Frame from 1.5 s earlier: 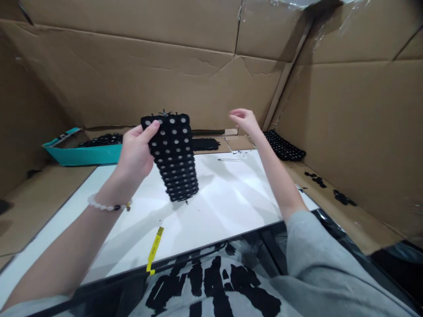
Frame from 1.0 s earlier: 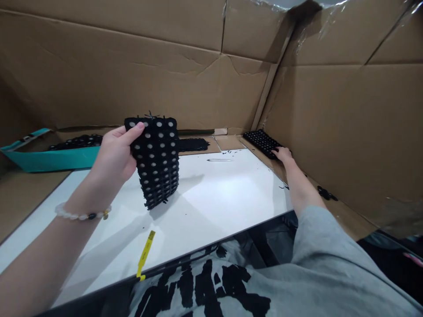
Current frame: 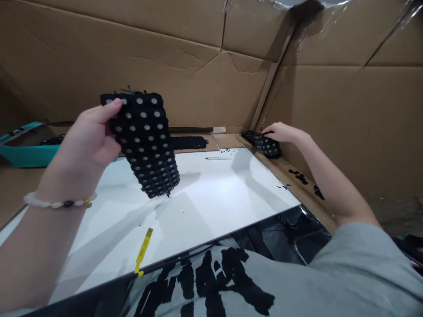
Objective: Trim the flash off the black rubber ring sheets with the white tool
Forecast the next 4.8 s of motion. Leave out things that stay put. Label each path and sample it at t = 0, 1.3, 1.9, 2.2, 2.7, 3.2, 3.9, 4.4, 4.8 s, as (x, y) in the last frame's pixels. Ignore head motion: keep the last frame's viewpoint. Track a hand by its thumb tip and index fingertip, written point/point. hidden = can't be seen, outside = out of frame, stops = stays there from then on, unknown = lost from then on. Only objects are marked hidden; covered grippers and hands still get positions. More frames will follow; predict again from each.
stack of black rubber ring sheets: (145, 144) (162, 163) (161, 172) (160, 172) (161, 170) (163, 159) stops
black rubber ring sheet: (263, 144) (156, 196) (144, 176) (145, 177) (154, 171) (163, 159) stops
black rubber ring sheet: hidden hidden (261, 144) (261, 144) (261, 144) (261, 144) (261, 144) (254, 170) (240, 201)
left hand: (123, 102)/(126, 102) (157, 124)/(157, 129) (149, 118)/(157, 128) (146, 118)/(154, 126) (153, 119)/(158, 127) (137, 118)/(147, 122) (141, 123)/(153, 123) stops
right hand: (266, 138)/(260, 138) (186, 153)/(177, 139) (157, 137)/(177, 137) (160, 141)/(179, 141) (168, 133)/(185, 124) (259, 111)/(263, 112) (273, 149)/(272, 150) (253, 168)/(251, 171) (243, 174)/(244, 168)

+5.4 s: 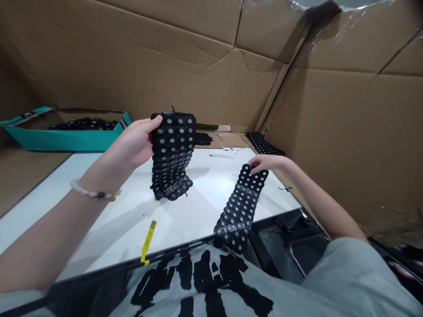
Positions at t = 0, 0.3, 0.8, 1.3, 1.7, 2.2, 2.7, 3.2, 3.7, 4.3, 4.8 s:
stack of black rubber ring sheets: (172, 154) (177, 159) (179, 166) (176, 153) (163, 147) (169, 165) (178, 151) (180, 158) (178, 160) (178, 158) (175, 155)
black rubber ring sheet: (241, 206) (234, 186) (184, 160) (175, 153) (162, 148) (166, 166) (177, 151) (180, 158) (178, 160) (177, 158) (174, 155)
left hand: (161, 118)/(168, 121) (177, 123)/(179, 132) (180, 125)/(183, 133) (164, 112)/(168, 118) (117, 91)/(133, 91) (113, 92)/(134, 88) (169, 123)/(177, 124) (161, 114)/(173, 124) (158, 115)/(169, 127) (158, 115)/(171, 121) (151, 120)/(160, 115)
right hand: (250, 176)/(253, 174) (239, 162)/(234, 157) (185, 132)/(187, 127) (188, 158)/(178, 143) (192, 182)/(186, 182) (206, 206)/(186, 194) (184, 135)/(179, 116) (188, 128)/(186, 123) (187, 133)/(184, 130) (185, 127)/(185, 119) (176, 140)/(183, 117)

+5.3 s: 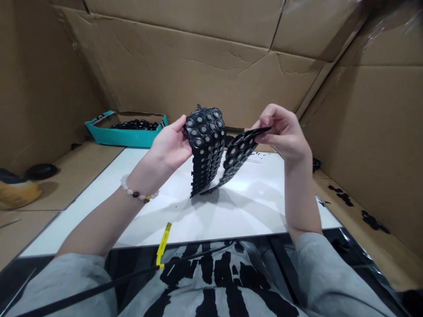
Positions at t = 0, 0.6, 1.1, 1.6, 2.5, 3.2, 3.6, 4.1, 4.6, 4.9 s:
stack of black rubber ring sheets: (206, 148) (211, 151) (210, 158) (208, 151) (211, 164) (211, 161) (214, 166) (214, 166) (216, 165) (218, 166)
black rubber ring sheet: hidden hidden (212, 154) (233, 169) (223, 170) (233, 171) (226, 168) (226, 166) (228, 166) (230, 165)
black rubber ring sheet: (237, 154) (270, 171) (243, 160) (260, 164) (246, 155) (263, 163) (254, 163) (256, 159) (262, 167) (267, 171)
left hand: (184, 118)/(195, 112) (191, 122)/(201, 117) (196, 124)/(200, 120) (188, 118)/(197, 113) (200, 128)/(202, 127) (203, 126)/(206, 129) (207, 121)/(215, 126) (202, 125)/(210, 126) (205, 128)/(216, 127) (204, 129)/(213, 129)
right hand: (254, 141)/(263, 129) (277, 105)/(265, 128) (226, 134)/(225, 118) (253, 137)/(256, 135) (233, 136)/(239, 130) (249, 139)/(259, 131) (240, 130)/(247, 124) (245, 125)/(252, 122) (249, 127)/(250, 127) (252, 130)/(255, 130)

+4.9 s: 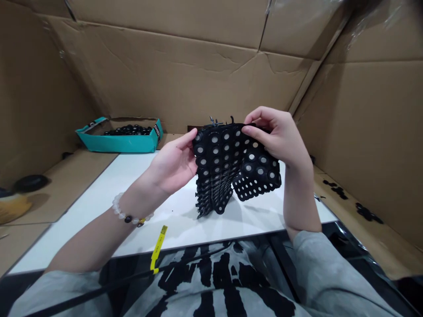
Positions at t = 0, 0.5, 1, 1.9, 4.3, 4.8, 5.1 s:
stack of black rubber ring sheets: (210, 169) (199, 155) (199, 167) (199, 215) hidden (180, 172) (196, 157)
black rubber ring sheet: (222, 167) (292, 165) (261, 180) (236, 188) (296, 142) (295, 147) (293, 149)
black rubber ring sheet: (258, 172) (348, 179) (319, 205) (286, 199) hidden hidden hidden
left hand: (195, 132)/(203, 132) (191, 112)/(194, 115) unknown
right hand: (241, 132)/(245, 132) (313, 119)/(308, 121) (300, 135)/(291, 138) (271, 154)/(261, 150) (305, 112)/(309, 108) (304, 138)/(303, 140) (312, 159)/(312, 162)

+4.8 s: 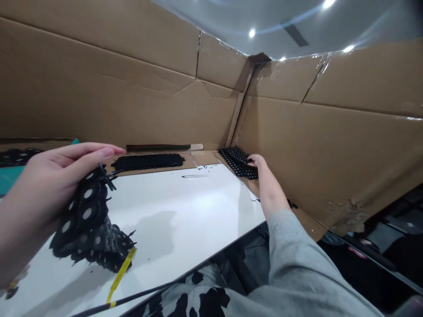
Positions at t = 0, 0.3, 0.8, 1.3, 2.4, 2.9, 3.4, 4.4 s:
stack of black rubber ring sheets: (91, 222) (119, 195) (153, 163) (193, 176) (136, 214) (153, 202) (151, 205) (148, 177)
right hand: (245, 154)/(244, 155) (253, 170)/(254, 173) (205, 135)/(199, 145) (196, 135)/(199, 137) (175, 206)/(176, 199) (160, 191)/(161, 191) (159, 195)/(160, 196) (191, 168)/(192, 170)

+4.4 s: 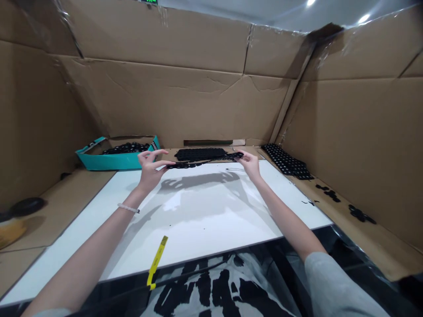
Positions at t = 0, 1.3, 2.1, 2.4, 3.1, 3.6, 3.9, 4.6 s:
stack of black rubber ring sheets: (202, 162) (203, 164) (201, 169) (202, 169) (203, 168) (202, 172) (196, 179) (205, 178)
left hand: (169, 163)/(172, 164) (173, 164)/(167, 149) (180, 172)/(180, 163) (181, 175)/(179, 162) (180, 172)/(176, 173) (178, 175)/(174, 176) (173, 180)/(167, 183) (210, 190)/(211, 167)
right hand: (235, 157)/(237, 159) (237, 162)/(238, 162) (233, 164)/(230, 159) (232, 170)/(228, 161) (232, 163)/(235, 162) (227, 169)/(231, 167) (221, 175)/(222, 171) (223, 169)/(222, 165)

